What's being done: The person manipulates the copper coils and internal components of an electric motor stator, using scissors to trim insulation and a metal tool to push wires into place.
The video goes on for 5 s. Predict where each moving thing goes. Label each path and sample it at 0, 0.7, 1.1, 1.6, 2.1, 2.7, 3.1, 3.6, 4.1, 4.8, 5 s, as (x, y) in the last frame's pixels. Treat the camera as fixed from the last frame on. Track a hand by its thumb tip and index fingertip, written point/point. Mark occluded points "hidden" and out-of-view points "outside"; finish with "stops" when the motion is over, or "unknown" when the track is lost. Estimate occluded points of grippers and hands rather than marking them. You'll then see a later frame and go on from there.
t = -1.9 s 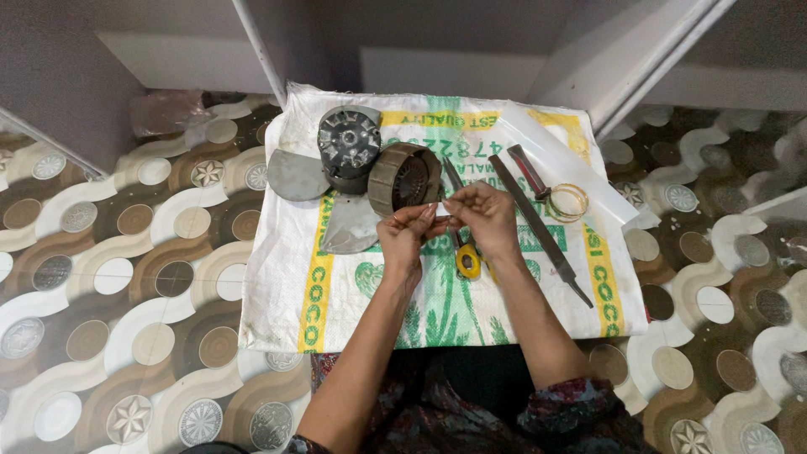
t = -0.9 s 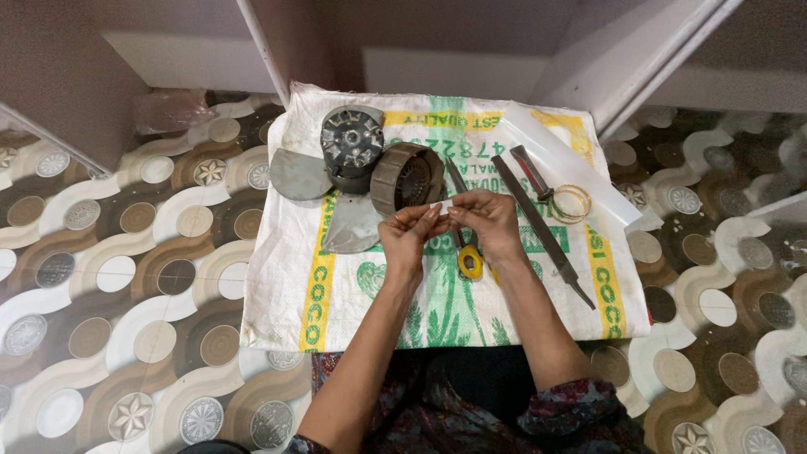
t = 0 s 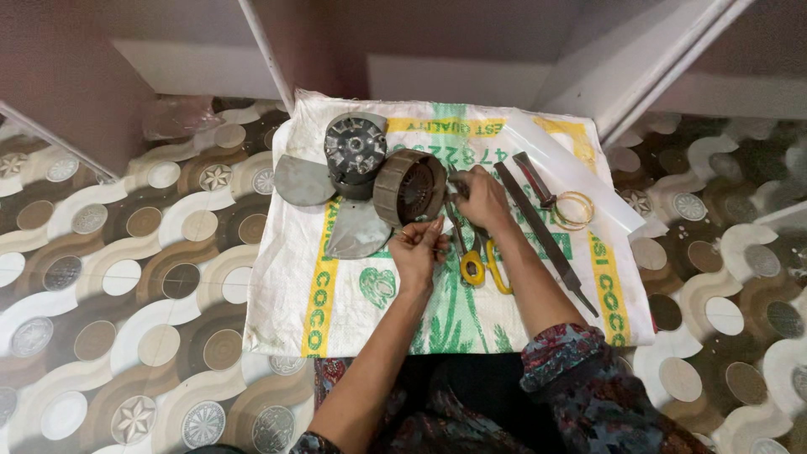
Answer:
left hand: (439, 219)/(439, 227) (438, 220)/(439, 226) (433, 218)/(436, 223) (426, 215)/(434, 222) (439, 228)/(440, 227) (436, 235)/(432, 235) stops
right hand: (459, 199)/(455, 177) (450, 198)/(455, 178) (469, 184)/(467, 182) (460, 226)/(444, 217) (450, 228)/(448, 217) (446, 213)/(448, 190) (445, 210)/(452, 199) (469, 229)/(469, 223) (465, 228)/(463, 224) (457, 234)/(456, 228) (456, 234)/(454, 227)

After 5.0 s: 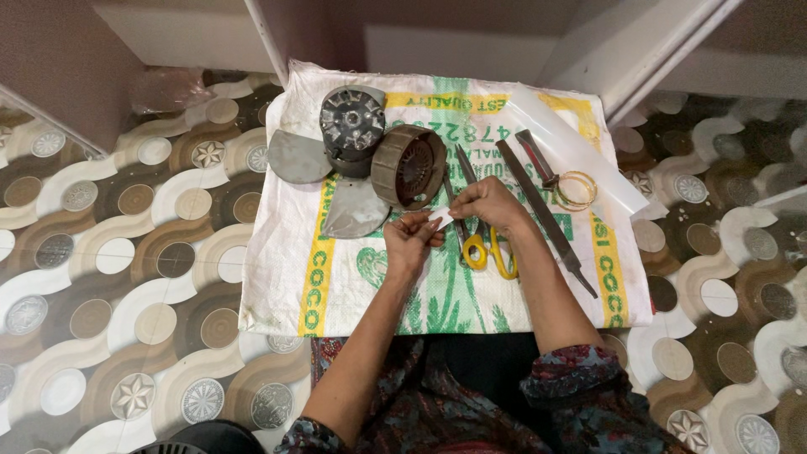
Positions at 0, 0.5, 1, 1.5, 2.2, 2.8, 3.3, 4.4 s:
yellow-handled scissors: (483, 227) (483, 227) (483, 227) (483, 227) (483, 227) (470, 220) (464, 250) (463, 235)
small white insulation paper: (441, 217) (439, 216) (441, 208) (438, 209) (442, 211) (428, 196) (428, 182) (431, 179)
left hand: (436, 220)/(436, 213) (438, 225)/(434, 212) (441, 226)/(436, 213) (434, 206)/(435, 210) (435, 213)/(433, 200) (428, 204)/(426, 191) (429, 192)/(426, 174) (434, 191)/(430, 170)
right hand: (453, 215)/(452, 208) (449, 212)/(450, 210) (453, 202)/(454, 199) (446, 207)/(446, 208) (457, 211)/(459, 197) (473, 257)/(490, 228) (479, 290)/(486, 244) (458, 300)/(472, 243)

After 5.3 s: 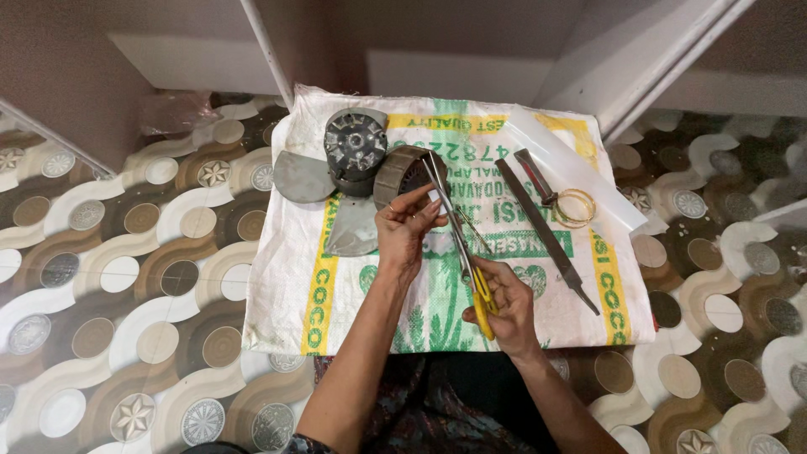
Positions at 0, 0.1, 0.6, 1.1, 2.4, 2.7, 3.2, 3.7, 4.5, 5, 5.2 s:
yellow-handled scissors: (464, 250) (464, 250) (461, 248) (463, 247) (488, 229) (468, 245) stops
left hand: (437, 207)/(432, 188) (437, 208)/(433, 188) (434, 205)/(429, 185) (439, 208)/(436, 188) (433, 205)/(438, 204) stops
right hand: (466, 311)/(475, 259) (464, 311)/(474, 258) (470, 303)/(474, 258) (469, 298)/(476, 256) (483, 276)/(494, 240) (480, 296)/(482, 255) (479, 301)/(481, 259) stops

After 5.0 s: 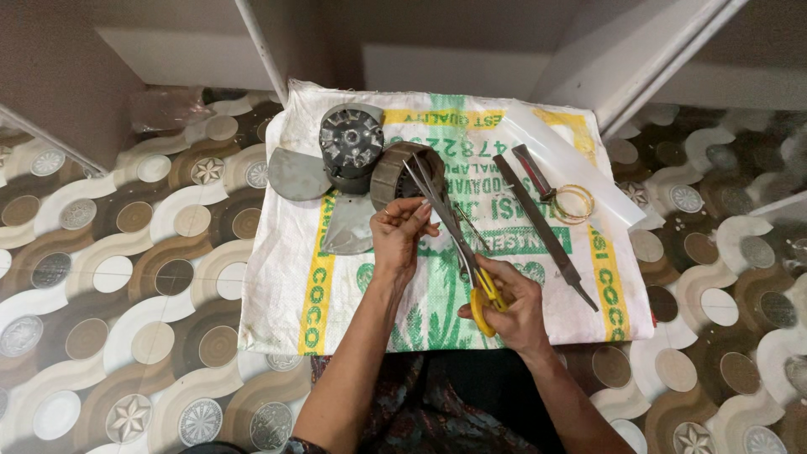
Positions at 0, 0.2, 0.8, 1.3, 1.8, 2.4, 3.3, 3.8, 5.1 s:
yellow-handled scissors: (459, 243) (459, 241) (484, 231) (479, 262) (479, 262) (479, 262) (479, 262) (479, 262) (480, 237)
small white insulation paper: (430, 207) (431, 206) (437, 213) (436, 224) (436, 240) (431, 238) (429, 228) (429, 222) (417, 219)
left hand: (427, 209)/(427, 203) (428, 207)/(429, 200) (430, 212)/(432, 210) (424, 230)/(427, 228) (441, 255)/(425, 231) (430, 252)/(422, 221) (430, 240)/(419, 228) (428, 233)/(426, 231) (419, 219)/(417, 215)
right hand: (478, 303)/(476, 258) (474, 301)/(474, 258) (474, 280)/(489, 252) (447, 221)/(442, 217) (442, 232)/(437, 227) (440, 244)/(439, 227) (437, 221)/(439, 221) (442, 220)/(438, 219) (471, 275)/(496, 243)

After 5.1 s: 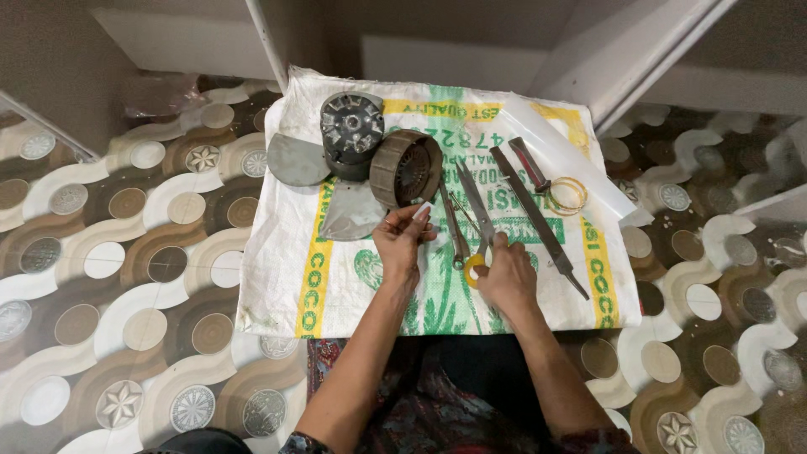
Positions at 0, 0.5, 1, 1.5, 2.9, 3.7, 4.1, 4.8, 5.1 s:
yellow-handled scissors: (485, 230) (455, 227) (462, 233) (467, 232) (470, 232) (490, 221) stops
small white insulation paper: (422, 211) (426, 199) (423, 196) (430, 197) (436, 198) (427, 217) (436, 221) (423, 230) (419, 231)
left hand: (425, 212)/(422, 207) (419, 202)/(422, 197) (420, 198)/(421, 188) (428, 202)/(429, 189) (432, 201)/(433, 188) (430, 224)/(421, 204) (430, 234)/(426, 219) (415, 241)/(396, 211) (416, 236)/(397, 210)
right hand: (473, 269)/(499, 238) (465, 277)/(486, 229) (463, 288)/(473, 243) (466, 294)/(470, 244) (474, 292)/(477, 248) (478, 256)/(494, 224) (461, 214)/(455, 210) (429, 239)/(432, 219) (429, 240)/(437, 232)

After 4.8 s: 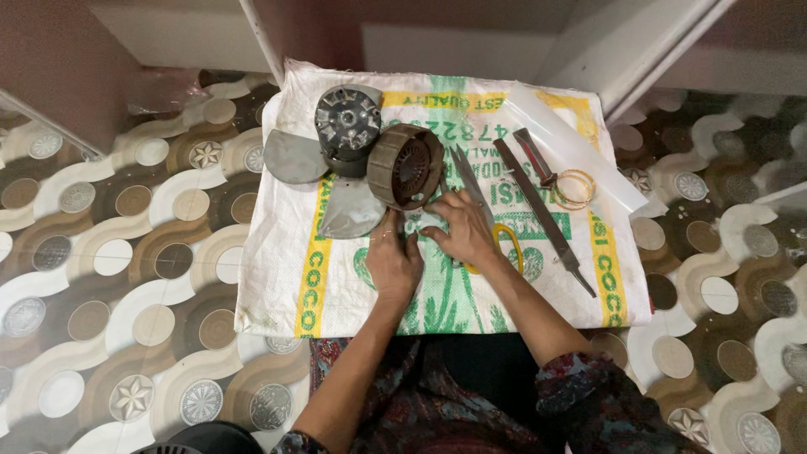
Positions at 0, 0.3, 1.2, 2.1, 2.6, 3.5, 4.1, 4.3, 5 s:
left hand: (412, 235)/(392, 205) (413, 230)/(392, 204) (404, 225)/(399, 223) (414, 232)/(411, 218) stops
right hand: (426, 233)/(430, 212) (427, 234)/(435, 225) (427, 239)/(431, 224) (435, 219)/(438, 213) (434, 219)/(437, 214) (431, 225)/(431, 217) (436, 216)/(433, 213) (436, 219)/(434, 212) (431, 222)/(432, 208)

